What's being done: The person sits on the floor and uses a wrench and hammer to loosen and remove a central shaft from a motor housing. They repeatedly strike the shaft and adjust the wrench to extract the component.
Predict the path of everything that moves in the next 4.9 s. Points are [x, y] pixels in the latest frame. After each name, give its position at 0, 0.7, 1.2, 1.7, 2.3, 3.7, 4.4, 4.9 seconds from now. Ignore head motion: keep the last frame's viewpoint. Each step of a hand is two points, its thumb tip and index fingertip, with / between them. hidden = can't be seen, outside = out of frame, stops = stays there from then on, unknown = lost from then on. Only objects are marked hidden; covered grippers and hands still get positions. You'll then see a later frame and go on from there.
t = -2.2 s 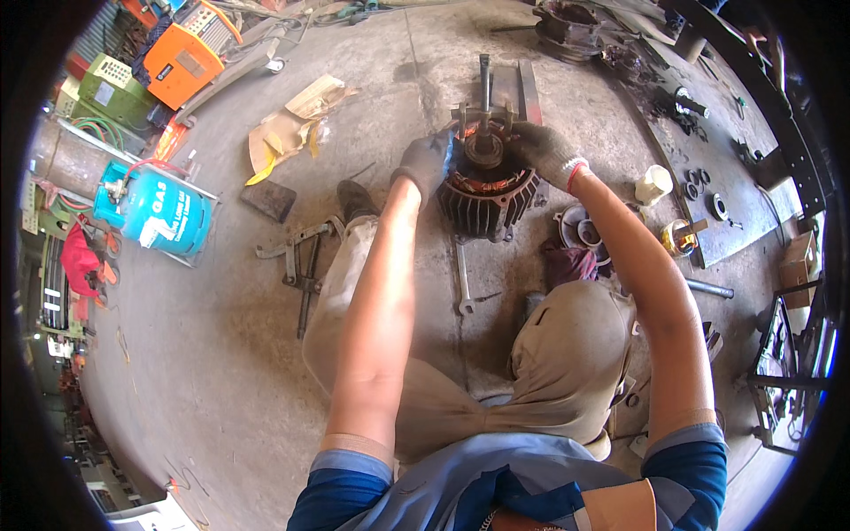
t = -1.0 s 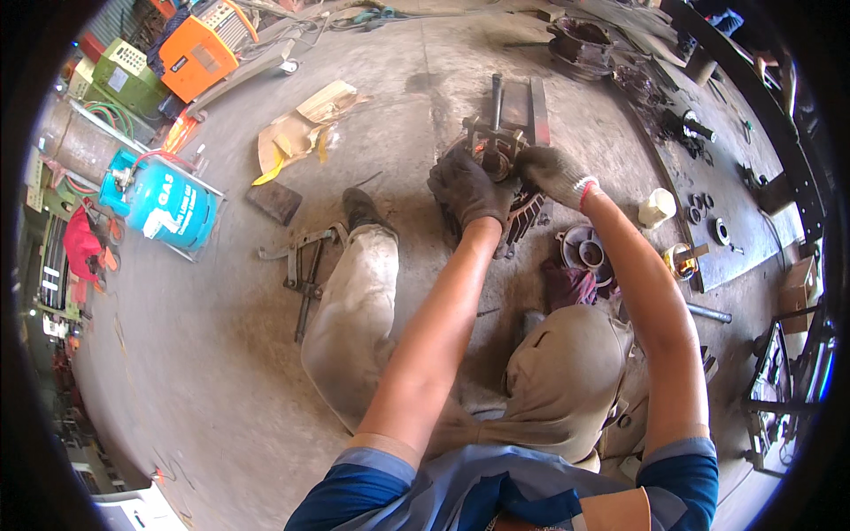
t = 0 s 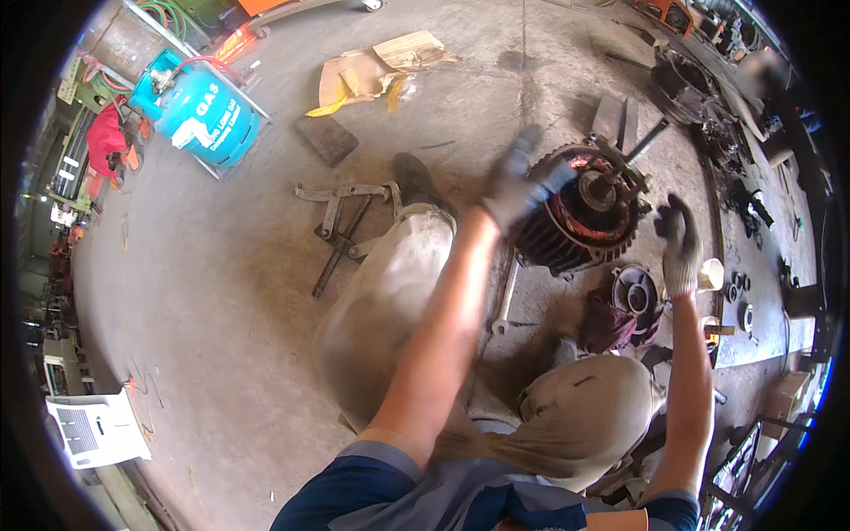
two-jaw bearing puller with center screw: [622, 165] [622, 165] [622, 165] [611, 156] [597, 151] [603, 155] stops
thin steel handle rod: [436, 145] [439, 140] [648, 135] [703, 189] [686, 194] [662, 118] [657, 117] [650, 116]
left hand: [566, 170]/[534, 132] [438, 147]/[435, 147] [649, 154]/[652, 149] [612, 211]/[564, 145] [605, 205]/[565, 155] [600, 217]/[574, 154] stops
right hand: [676, 213]/[671, 196] [652, 318]/[649, 313] [673, 231]/[673, 185] [698, 222]/[688, 204] [684, 229]/[680, 213] [685, 134]/[676, 116] [678, 129]/[671, 111] [676, 130]/[668, 113]

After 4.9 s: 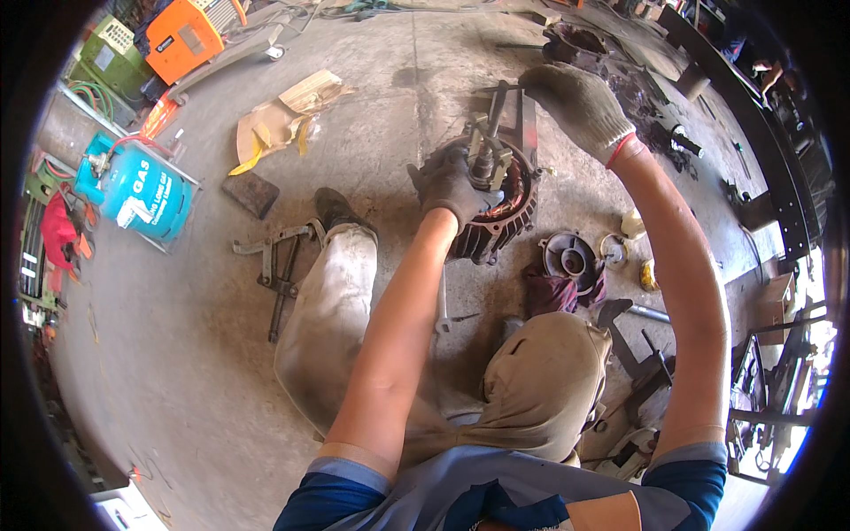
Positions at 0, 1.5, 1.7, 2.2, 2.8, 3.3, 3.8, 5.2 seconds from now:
left hand: [501, 196]/[462, 149] [509, 191]/[465, 141] [512, 183]/[464, 137] [512, 181]/[464, 141] [511, 194]/[458, 143] [517, 174]/[456, 116] [510, 166]/[468, 124] [456, 184]/[461, 164]
right hand: [535, 91]/[528, 79] [510, 92]/[521, 85] [512, 90]/[528, 89] [518, 92]/[526, 92] [503, 93]/[528, 101] [496, 101]/[514, 101] [498, 92]/[522, 100] [507, 178]/[506, 164]

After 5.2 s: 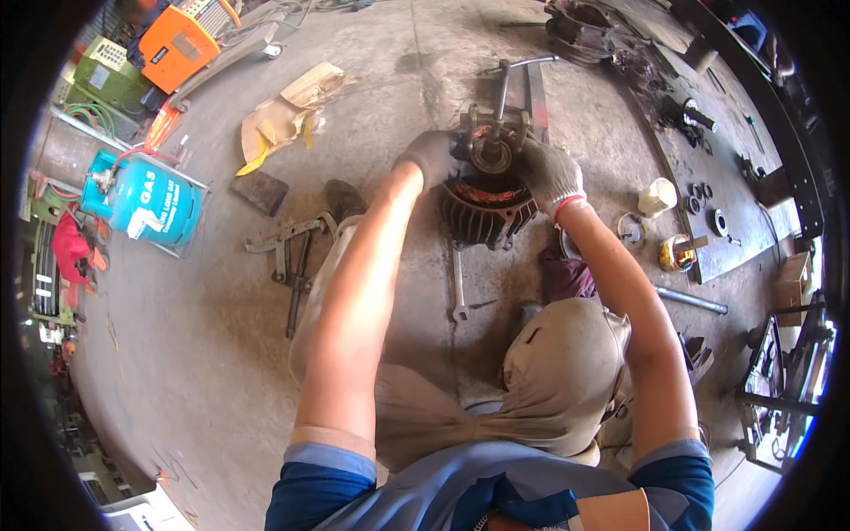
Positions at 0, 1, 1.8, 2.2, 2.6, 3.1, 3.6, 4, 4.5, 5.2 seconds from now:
two-jaw bearing puller with center screw: [497, 123] [492, 122] [490, 118] [490, 118] [490, 115] [488, 119] [474, 122] [471, 119] [481, 121] [489, 120]
long-handled sledge hammer: hidden hidden hidden hidden hidden [618, 333] [601, 333] [603, 321] [607, 170] [590, 178]
left hand: [465, 169]/[470, 148] [477, 141]/[466, 141] [466, 102]/[475, 130] [466, 104]/[475, 129] [462, 102]/[480, 127] [492, 158]/[463, 139] [510, 159]/[457, 136] [497, 175]/[457, 139] [505, 176]/[464, 143] [506, 173]/[467, 138]
right hand: [518, 160]/[515, 146] [510, 145]/[502, 137] [518, 123]/[514, 124] [515, 123]/[509, 124] [518, 112]/[504, 122] [612, 160]/[592, 152] [584, 348]/[594, 345] [586, 342]/[592, 340] [573, 203]/[573, 191] [592, 181]/[565, 190]

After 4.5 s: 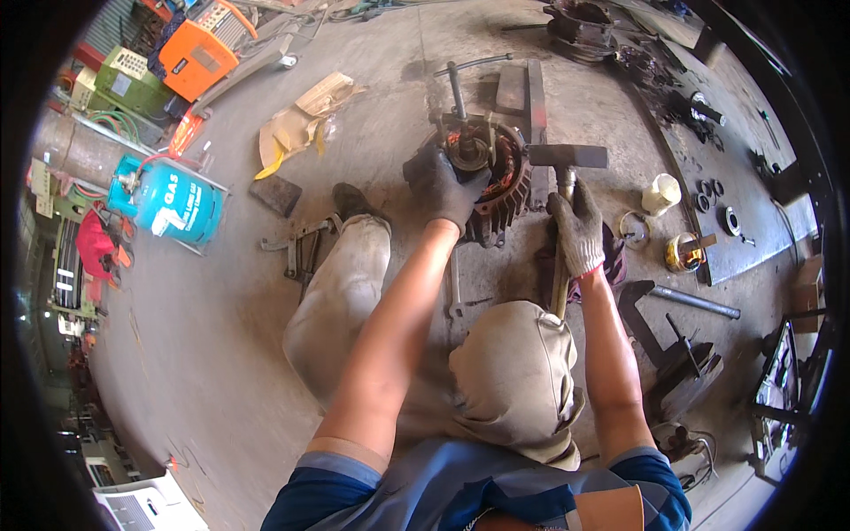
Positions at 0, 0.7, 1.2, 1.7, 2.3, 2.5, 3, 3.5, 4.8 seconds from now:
long-handled sledge hammer: [567, 157] [554, 167] [526, 158] [532, 152] [531, 156] [526, 158] [537, 171] [515, 208] [486, 208]
left hand: [489, 174]/[449, 144] [490, 170]/[451, 139] [491, 166]/[449, 138] [496, 168]/[454, 134] [487, 163]/[432, 131] [489, 163]/[436, 126] [489, 175]/[454, 126] [471, 182]/[456, 128] [489, 144]/[466, 101]
right hand: [555, 197]/[557, 185] [576, 175]/[552, 185] [540, 162]/[527, 179] [544, 161]/[543, 170] [537, 167]/[537, 169] [536, 170]/[533, 173] [531, 187]/[532, 185] [533, 208]/[520, 189] [512, 200]/[496, 186]

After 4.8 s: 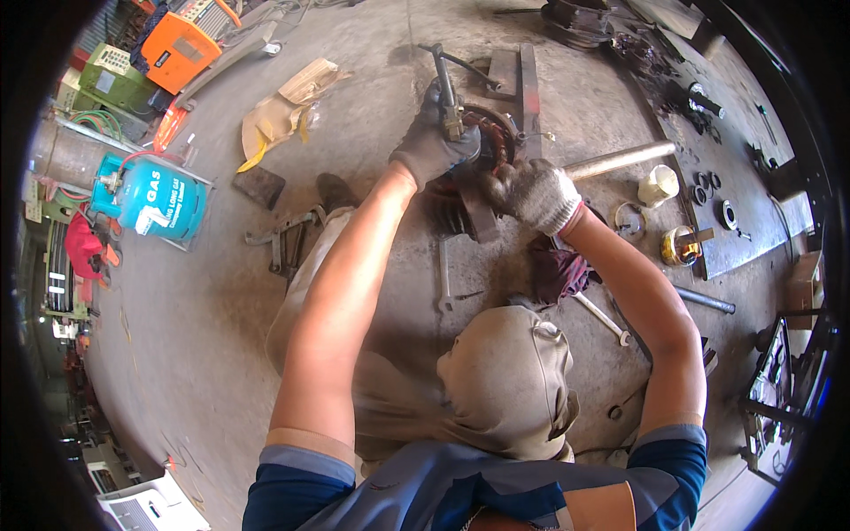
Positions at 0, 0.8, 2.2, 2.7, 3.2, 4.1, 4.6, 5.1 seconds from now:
long-handled sledge hammer: [477, 206] [509, 236] [585, 208] [373, 203] [372, 171] [383, 168] [543, 185] [539, 143]
left hand: [479, 132]/[454, 87] [464, 143]/[457, 106] [438, 147]/[438, 136] [435, 152]/[430, 141] [399, 135]/[432, 129] [416, 141]/[429, 144] [444, 145]/[429, 143] [440, 145]/[426, 139]
right hand: [503, 192]/[486, 177] [531, 234]/[519, 208] [572, 233]/[571, 222] [412, 210]/[389, 171] [414, 180]/[399, 143] [418, 183]/[401, 148] [531, 210]/[536, 194] [544, 160]/[532, 166]

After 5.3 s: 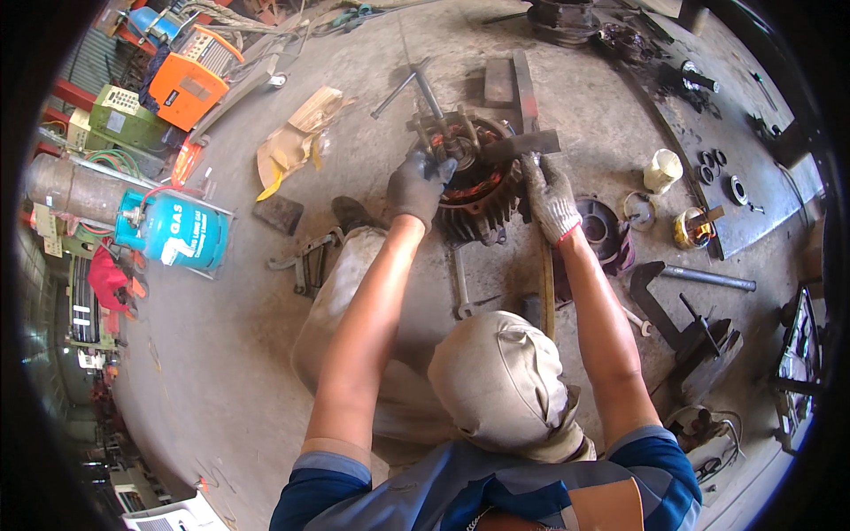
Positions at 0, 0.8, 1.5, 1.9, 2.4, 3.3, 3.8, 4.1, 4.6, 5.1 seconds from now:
two-jaw bearing puller with center screw: [440, 122] [441, 118] [460, 117] [452, 116] [453, 115] [461, 118] [470, 111] [462, 114] stops
thin steel handle rod: [400, 89] [400, 89] [400, 89] [401, 94] [419, 79] [438, 61] stops
left hand: [450, 160]/[434, 159] [443, 154]/[433, 156] [446, 145]/[441, 146] [454, 144]/[445, 148] [497, 143]/[429, 133] [499, 146]/[436, 139] [500, 145]/[433, 142] [494, 144]/[434, 145] [476, 166]/[433, 138] [438, 163]/[437, 139]
right hand: [528, 156]/[521, 165] [526, 164]/[536, 156] [607, 338]/[613, 319] [401, 83]/[451, 45] [406, 82]/[445, 57] [458, 56]/[424, 59] [483, 63]/[478, 34] [486, 126]/[479, 105] [479, 126]/[479, 106] [474, 134]/[466, 120]

